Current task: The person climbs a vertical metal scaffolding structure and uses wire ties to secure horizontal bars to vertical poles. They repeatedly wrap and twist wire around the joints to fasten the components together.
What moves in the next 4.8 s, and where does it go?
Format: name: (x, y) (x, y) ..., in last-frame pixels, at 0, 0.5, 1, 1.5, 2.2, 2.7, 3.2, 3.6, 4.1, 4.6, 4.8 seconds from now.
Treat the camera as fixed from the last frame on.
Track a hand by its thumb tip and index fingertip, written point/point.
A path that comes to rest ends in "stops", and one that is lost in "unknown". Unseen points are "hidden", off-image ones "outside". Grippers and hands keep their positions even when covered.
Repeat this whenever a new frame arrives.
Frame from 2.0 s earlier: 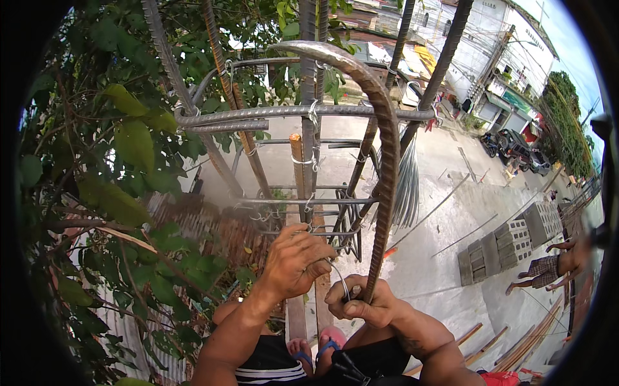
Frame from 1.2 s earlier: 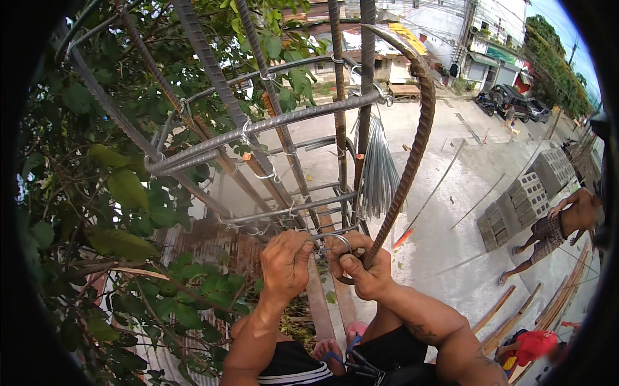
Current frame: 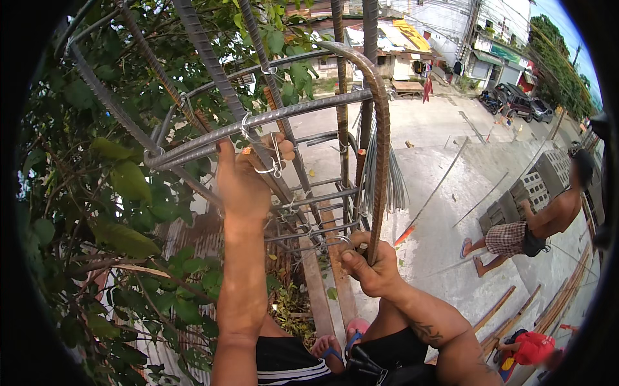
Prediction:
hooked rebar tying tool: (383, 145) (369, 147) (377, 140) (428, 133) (345, 213) (345, 174) (353, 185) (327, 177) (320, 223) (311, 205) (329, 193)
piece of tie wire: hidden hidden hidden (327, 231) (250, 103) (264, 128) (279, 155) (294, 125) (287, 128) (284, 125) (279, 116)
left hand: (221, 139)/(274, 136) (233, 155)/(272, 144) (240, 158)/(266, 136) (304, 253)/(303, 244) (249, 132)/(253, 135) (249, 127)/(248, 127) (280, 128)/(285, 139) (280, 124)/(307, 118) (266, 129)/(301, 120) (269, 118)/(304, 128) (290, 117)/(302, 131)
right hand: (344, 253)/(342, 252) (337, 249)/(337, 245) (334, 244)/(335, 240) (342, 244)/(339, 236) (392, 285)/(389, 273) (370, 245)/(368, 236) (364, 253)/(370, 255) (381, 241)/(386, 230) (365, 272)/(345, 263) (337, 278)/(330, 268) (344, 262)/(347, 241)

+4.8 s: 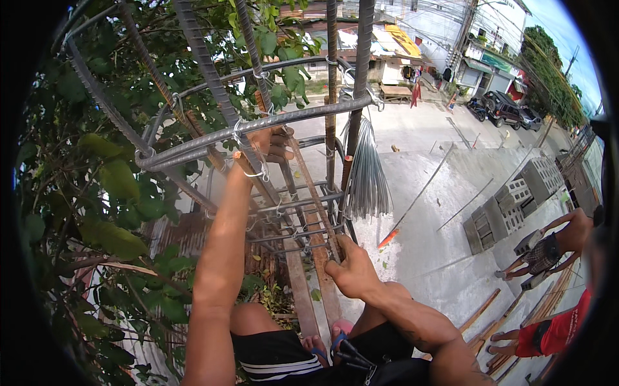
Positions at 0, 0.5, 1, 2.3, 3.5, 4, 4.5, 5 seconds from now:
hooked rebar tying tool: (314, 195) (320, 191) (337, 177) (302, 214) (321, 185) (320, 182) (318, 183) (315, 178)
left hand: (279, 120)/(290, 134) (284, 126)/(298, 125) (278, 126)/(299, 116) (263, 121)/(285, 130) (295, 162)/(290, 178) (305, 177)/(293, 189) (296, 172)/(282, 179) (295, 113)/(254, 93)
right hand: (327, 262)/(331, 242) (337, 249)/(319, 251) (342, 249)/(350, 258) (338, 273)/(334, 264) (320, 255)/(338, 248) (309, 255)/(317, 238) (313, 257)/(318, 259) (305, 256)/(312, 246)

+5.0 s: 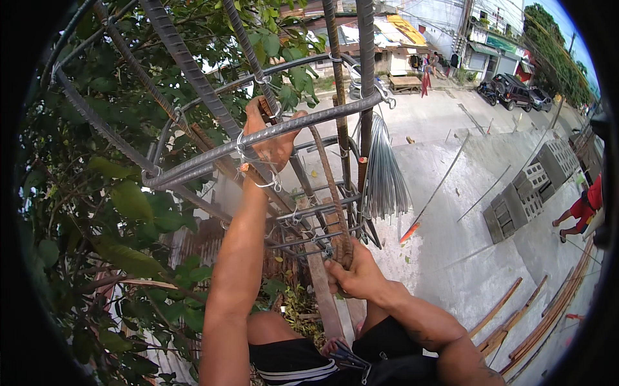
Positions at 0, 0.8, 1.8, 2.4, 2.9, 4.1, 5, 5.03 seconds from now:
hooked rebar tying tool: (331, 181) (325, 189) (391, 200) (435, 204) (461, 195) (488, 214) (297, 263) (296, 260)
piece of tie wire: hidden hidden hidden hidden (413, 168) (328, 313) hidden hidden
left hand: (304, 116)/(260, 99) (264, 94)/(261, 95) (374, 202)/(359, 195) (382, 181)/(380, 177) (395, 181)/(398, 177) (359, 273)/(358, 267) (339, 302)/(339, 269) (344, 308)/(343, 267)
right hand: (325, 263)/(332, 252) (319, 280)/(323, 272) (341, 285)/(346, 281) (352, 283)/(357, 280) (363, 277)/(374, 274) (398, 291)/(392, 278) (351, 303)/(354, 294) (351, 302)/(354, 293)

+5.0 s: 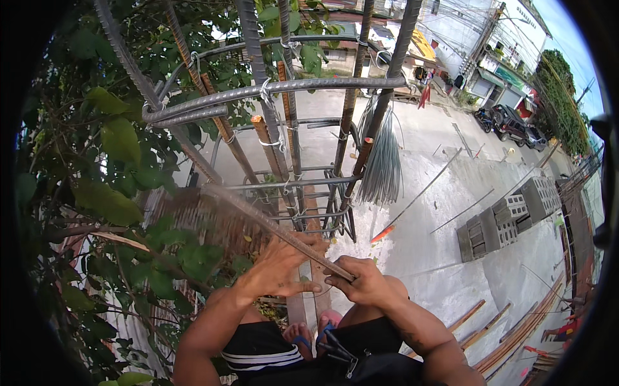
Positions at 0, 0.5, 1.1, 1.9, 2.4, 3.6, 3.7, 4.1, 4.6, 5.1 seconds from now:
hooked rebar tying tool: (279, 232) (268, 246) (258, 242) (246, 226) (336, 181) (289, 198) (291, 203) (290, 210) (289, 208) (277, 251)
piece of tie wire: hidden hidden (310, 277) (305, 267) (301, 259) (187, 153) (186, 155) (202, 174) (209, 167) (207, 170)
left hand: (321, 288)/(326, 246) (316, 269)/(315, 247) (308, 280)/(300, 265) (285, 268)/(277, 264) (285, 261)/(290, 256) (170, 169)/(172, 187) (170, 170)/(171, 188) (178, 181)/(190, 192) (228, 170)/(248, 169) (235, 195)/(242, 185)
right hand: (328, 283)/(332, 274) (332, 270)/(337, 259) (317, 288)/(312, 265) (307, 282)/(300, 267) (324, 268)/(317, 257) (334, 266)/(336, 264) (333, 268)/(339, 267) (340, 291)/(341, 282) (354, 274)/(359, 263) (340, 314)/(334, 297)

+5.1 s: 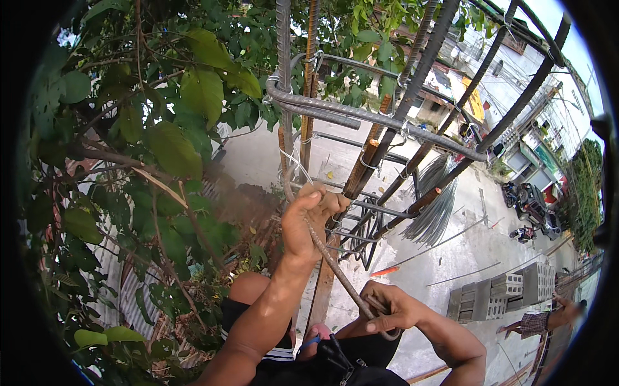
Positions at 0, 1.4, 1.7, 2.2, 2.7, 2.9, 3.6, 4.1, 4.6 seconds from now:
hooked rebar tying tool: (327, 257) (359, 221) (356, 222) (382, 212) (344, 231) (336, 237) (334, 244) (323, 259) (350, 215)
piece of tie wire: (297, 164) (298, 159) (298, 161) (292, 158) (283, 154) (286, 153) (298, 158) stops
left hand: (316, 196)/(325, 190) (318, 168)/(343, 166) (319, 174)/(345, 166) (304, 173)/(333, 169) (299, 147)/(304, 181) (305, 149)/(302, 181) (284, 170)/(312, 171) (287, 172)/(303, 172) (317, 166)/(299, 150)
right hand: (365, 326)/(362, 311) (369, 293)/(369, 273) (391, 298)/(364, 294) (451, 288)/(457, 275) (409, 347)/(388, 311) (408, 326)/(351, 318) (365, 303)/(365, 287) (350, 321)/(343, 315) (363, 285)/(378, 269)

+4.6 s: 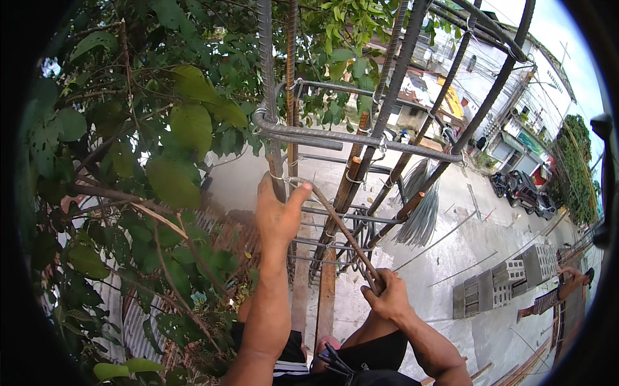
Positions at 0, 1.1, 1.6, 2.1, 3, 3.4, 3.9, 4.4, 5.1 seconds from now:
hooked rebar tying tool: (342, 229) (347, 224) (350, 237) (355, 240) (472, 255) (465, 251) (455, 241) (457, 249) (482, 245)
piece of tie wire: hidden hidden hidden hidden hidden hidden hidden (398, 210) (359, 262)
left hand: (307, 186)/(288, 174) (308, 197)/(281, 173) (311, 191)/(280, 178) (287, 179)/(273, 179) (426, 197)/(416, 194) (424, 198)/(419, 191) (458, 176)/(461, 182) (371, 253)/(367, 255) (375, 275)/(356, 264)
right hand: (364, 292)/(376, 275) (366, 306)/(364, 285) (362, 315)/(357, 297) (356, 316)/(362, 299) (392, 297)/(403, 290) (386, 296)/(400, 289) (398, 289)/(404, 286) (397, 286)/(404, 285) (391, 307)/(395, 292)

